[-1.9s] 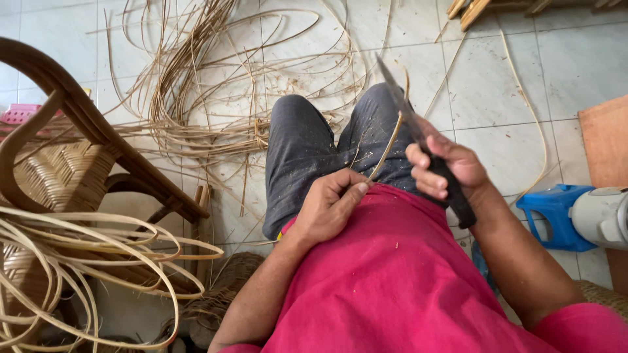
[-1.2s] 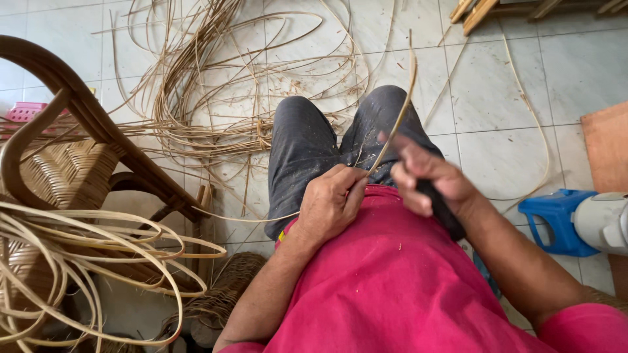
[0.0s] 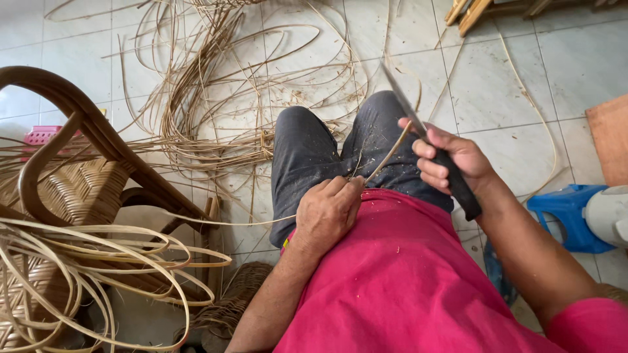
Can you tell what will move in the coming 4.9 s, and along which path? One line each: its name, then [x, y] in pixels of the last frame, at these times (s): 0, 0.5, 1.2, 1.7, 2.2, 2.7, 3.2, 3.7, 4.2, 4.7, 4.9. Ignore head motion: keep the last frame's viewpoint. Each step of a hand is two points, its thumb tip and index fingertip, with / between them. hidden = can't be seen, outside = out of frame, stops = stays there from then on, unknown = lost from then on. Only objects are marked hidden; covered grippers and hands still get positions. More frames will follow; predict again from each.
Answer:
black-handled knife: [428, 140] [391, 188] [372, 196] [454, 119] [457, 119] [451, 119] [422, 125] [404, 134] [394, 138] [425, 123] [416, 128]
long rattan strip: [381, 165] [372, 163] [370, 169] [383, 189] [380, 188] [387, 183] [386, 188] [386, 173] [380, 158] [400, 155] [403, 150]
left hand: [358, 193]/[362, 187] [356, 185]/[362, 182] [357, 186]/[361, 194] [354, 218]/[361, 221] [349, 218]/[356, 218] [366, 200]/[368, 197] [347, 168]/[352, 171] [365, 121]/[373, 125] [312, 14]/[324, 29] [349, 132]/[355, 118] [402, 166]/[404, 150]
right hand: [431, 136]/[406, 122] [392, 187]/[362, 159] [384, 207]/[352, 173] [419, 155]/[424, 132] [415, 154]/[427, 134] [411, 155]/[423, 134] [395, 167]/[396, 142] [381, 171]/[376, 144] [380, 188]/[379, 173] [393, 160]/[396, 122] [391, 171]/[392, 129]

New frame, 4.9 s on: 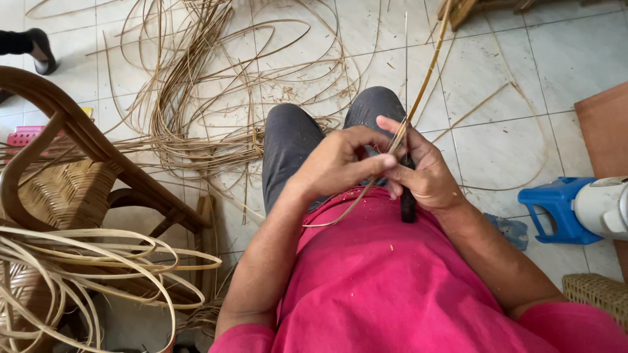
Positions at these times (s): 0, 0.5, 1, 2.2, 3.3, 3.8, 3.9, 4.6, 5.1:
black-handled knife: [407, 126] [393, 141] [390, 140] [418, 124] [432, 119] [395, 185] [416, 162] [442, 109] [430, 123]
long rattan strip: [394, 147] [387, 140] [377, 149] [387, 153] [376, 165] [376, 170] [380, 170] [380, 170] [382, 180]
left hand: [393, 164]/[396, 147] [388, 158]/[376, 154] [353, 56]/[339, 66] [370, 169]/[380, 165] [347, 195]/[355, 195] [350, 201]/[356, 200] [354, 204]/[360, 197] [342, 225]/[350, 224] [339, 230]/[347, 230]
right hand: [383, 168]/[384, 127] [375, 175]/[373, 149] [374, 176]/[371, 166] [388, 154]/[385, 126] [405, 139]/[400, 120] [394, 185]/[364, 153] [414, 157]/[389, 118] [441, 131]/[419, 103] [405, 144]/[397, 149]

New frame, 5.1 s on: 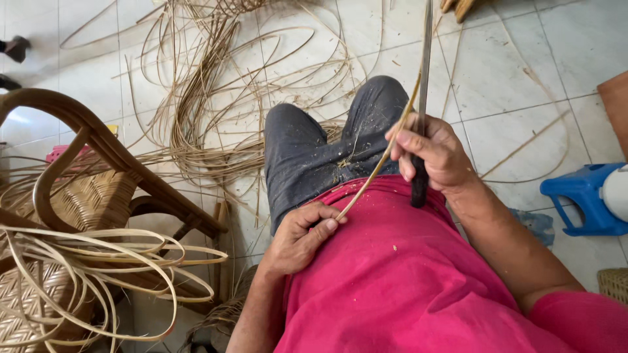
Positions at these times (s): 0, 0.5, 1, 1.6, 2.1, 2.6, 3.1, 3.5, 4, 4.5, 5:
black-handled knife: [422, 110] [407, 109] [397, 119] [376, 136] [370, 160] [406, 123] [393, 137] [381, 156] [414, 110] [397, 126] [377, 159]
long rattan strip: [377, 170] [374, 146] [362, 154] [364, 154] [358, 144] [359, 146] [370, 150] [343, 139] [362, 136] stops
left hand: [336, 221]/[345, 222] [358, 179]/[364, 180] [346, 185]/[355, 189] [347, 185]/[356, 187] [345, 176]/[351, 172] [345, 184]/[350, 184] [351, 183]/[350, 188] [329, 169]/[337, 179] [329, 191]/[335, 200] [336, 188]/[342, 198] [339, 184]/[349, 194]
right hand: [398, 133]/[392, 139] [383, 134]/[385, 145] [373, 146]/[373, 156] [361, 161]/[362, 170] [360, 166]/[368, 179] [384, 143]/[372, 139] [370, 158]/[372, 166] [362, 164]/[368, 175] [389, 130]/[386, 143] [401, 127]/[383, 136] [376, 168]/[382, 170]

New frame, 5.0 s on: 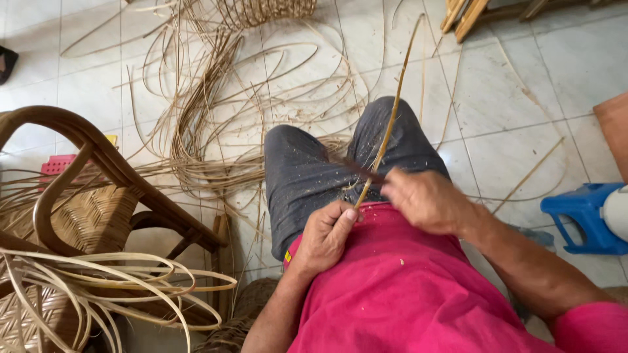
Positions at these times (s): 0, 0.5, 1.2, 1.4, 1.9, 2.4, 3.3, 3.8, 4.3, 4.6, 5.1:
black-handled knife: [388, 182] [397, 158] [391, 150] [374, 187] [383, 167] [376, 192] [406, 144] [398, 149] [389, 160] [398, 166] [443, 132]
long rattan strip: [375, 167] [370, 171] [369, 169] [364, 167] [371, 169] [372, 172] [388, 177] [384, 178] [383, 182] [392, 183] [407, 162]
left hand: [352, 209]/[361, 219] [349, 211]/[359, 221] [349, 210]/[359, 220] [343, 208]/[356, 219] [356, 213]/[361, 222] [351, 215]/[355, 220] [385, 186]/[383, 191] [377, 156]/[373, 159] [336, 80]/[333, 89] [275, 55]/[279, 65] [281, 110]/[254, 92]
right hand: [387, 192]/[392, 194] [395, 170]/[397, 175] [386, 157]/[392, 174] [373, 198]/[381, 198] [381, 178]/[392, 184] [375, 200]/[381, 204] [390, 157]/[388, 154] [384, 165]/[378, 156] [377, 182]/[374, 181] [388, 199]/[384, 199] [415, 149]/[410, 145]

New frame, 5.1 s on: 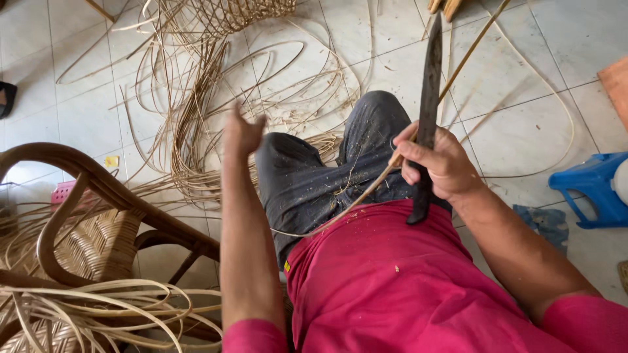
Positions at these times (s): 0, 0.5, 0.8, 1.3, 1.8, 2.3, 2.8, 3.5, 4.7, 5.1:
black-handled knife: [427, 126] [402, 136] [393, 140] [381, 146] [385, 150] [375, 189] [401, 144] [416, 135] [403, 177] [396, 146]
long rattan strip: [394, 160] [374, 155] [374, 156] [372, 159] [374, 165] [339, 148] [355, 151] [391, 166] [376, 164] [374, 167]
left hand: [267, 117]/[239, 102] [360, 185]/[366, 180] [361, 184]/[365, 180] [360, 183]/[364, 177] [362, 187]/[365, 180] [330, 169]/[336, 165] [345, 180]/[349, 173] [371, 196]/[375, 184] [342, 215]/[350, 209] [363, 209]/[363, 189]
right hand: [400, 146]/[395, 142] [380, 150]/[370, 152] [370, 163]/[374, 173] [364, 166]/[367, 175] [373, 171]/[377, 182] [367, 204]/[371, 216] [395, 166]/[382, 161] [391, 171]/[392, 180] [393, 180]/[363, 154] [399, 160]/[377, 133]

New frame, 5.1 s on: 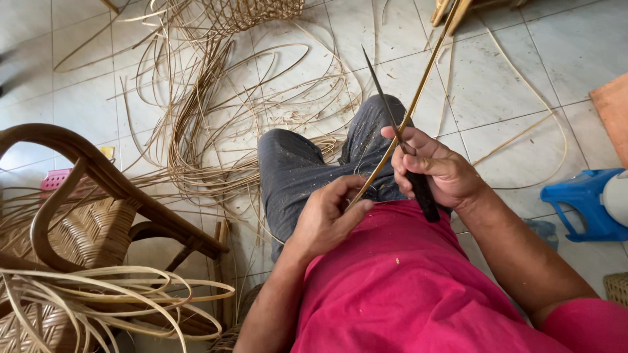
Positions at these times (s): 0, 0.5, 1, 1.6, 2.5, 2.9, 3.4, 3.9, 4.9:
black-handled knife: [402, 145] [410, 137] [386, 154] [407, 147] [425, 139] [410, 166] [424, 132] [413, 167] [431, 146]
long rattan strip: [381, 165] [389, 173] [386, 171] [382, 160] [375, 148] [375, 149] [373, 149] [372, 148] [371, 159]
left hand: [369, 204]/[368, 185] [376, 193]/[378, 192] [300, 63]/[300, 81] [360, 190]/[373, 182] [359, 175]/[360, 173] [354, 172]/[360, 173] [353, 174]/[359, 176] [353, 172]/[358, 175] [338, 215]/[340, 214]
right hand: [406, 158]/[385, 132] [393, 163]/[389, 146] [373, 190]/[375, 179] [408, 149]/[394, 140] [437, 140]/[427, 137] [423, 172]/[390, 153] [440, 140]/[416, 122] [418, 173]/[391, 154] [438, 154]/[415, 134]

